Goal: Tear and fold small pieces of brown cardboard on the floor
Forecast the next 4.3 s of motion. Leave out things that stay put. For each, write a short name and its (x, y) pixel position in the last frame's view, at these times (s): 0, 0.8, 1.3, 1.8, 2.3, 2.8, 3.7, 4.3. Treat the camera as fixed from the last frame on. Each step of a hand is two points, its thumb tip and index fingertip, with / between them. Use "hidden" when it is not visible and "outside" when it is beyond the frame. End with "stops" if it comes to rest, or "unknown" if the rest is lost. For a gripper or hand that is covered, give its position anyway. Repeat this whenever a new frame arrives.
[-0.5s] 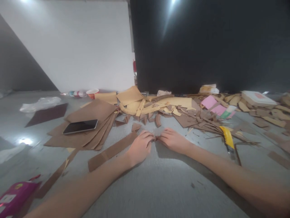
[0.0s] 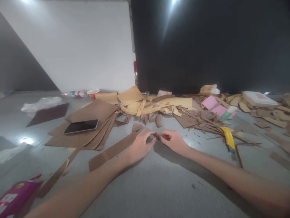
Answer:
left hand: (154, 138)/(157, 136) (155, 138)/(154, 142) (157, 139)/(155, 143) (156, 138)/(155, 141) (155, 138)/(155, 140) (154, 137)/(155, 140) (152, 131)/(153, 133) (152, 131)/(151, 133)
right hand: (159, 136)/(161, 141) (158, 142)/(163, 146) (158, 142)/(163, 147) (159, 139)/(160, 143) (159, 137)/(161, 140) (159, 138)/(159, 136) (158, 143)/(152, 138) (161, 140)/(158, 141)

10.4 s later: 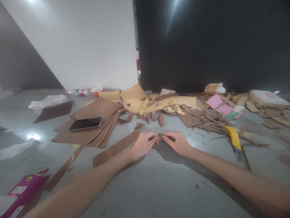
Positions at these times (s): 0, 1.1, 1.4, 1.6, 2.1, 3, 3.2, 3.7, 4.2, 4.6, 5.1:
small folded brown cardboard piece: (160, 136) (161, 139) (161, 139) (161, 139) (161, 137) (161, 137) (161, 137) (161, 136) (161, 137) (160, 137) (159, 130)
left hand: (160, 137)/(158, 144) (161, 138)/(159, 143) (161, 138)/(159, 145) (161, 138)/(159, 145) (162, 140)/(159, 145) (159, 137)/(161, 143) (159, 137)/(161, 143) (160, 137)/(160, 142) (160, 138)/(160, 142) (160, 137)/(159, 144) (154, 133)/(159, 133)
right hand: (162, 136)/(166, 144) (162, 140)/(167, 147) (161, 140)/(167, 147) (161, 140)/(166, 147) (162, 134)/(167, 143) (162, 137)/(166, 145) (162, 137)/(166, 145) (162, 136)/(166, 144) (162, 138)/(166, 145) (161, 137)/(165, 144) (162, 130)/(162, 133)

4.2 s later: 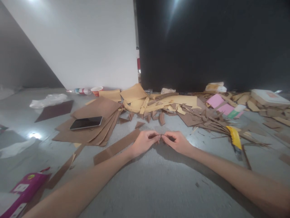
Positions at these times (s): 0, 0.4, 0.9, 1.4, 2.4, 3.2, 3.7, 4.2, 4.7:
small folded brown cardboard piece: (161, 136) (161, 136) (159, 129) (150, 122) (153, 121) stops
curved brown cardboard piece: (162, 119) (162, 119) (162, 119) (156, 129) (161, 132) (152, 130) (151, 129) (154, 130) (157, 130)
left hand: (161, 137)/(160, 141) (160, 136)/(159, 143) (154, 132)/(159, 132) (151, 134)/(156, 130) (155, 137)/(164, 133) (153, 133)/(156, 125) (154, 129)/(154, 122) (157, 132)/(159, 125) (158, 133)/(160, 130)
right hand: (162, 137)/(167, 144) (162, 136)/(165, 143) (162, 129)/(162, 132) (160, 133)/(159, 135) (167, 127)/(172, 132) (162, 128)/(161, 128) stops

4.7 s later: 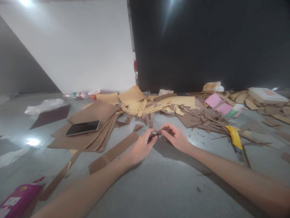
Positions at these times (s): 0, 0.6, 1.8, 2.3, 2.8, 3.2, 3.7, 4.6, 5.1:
right hand: (162, 131)/(161, 131) (160, 132)/(157, 134) (161, 132)/(158, 131) (160, 133)/(159, 135) (161, 134)/(159, 137) (160, 134)/(159, 136) (160, 132)/(159, 136) (160, 133)/(161, 136) (160, 135)/(160, 140)

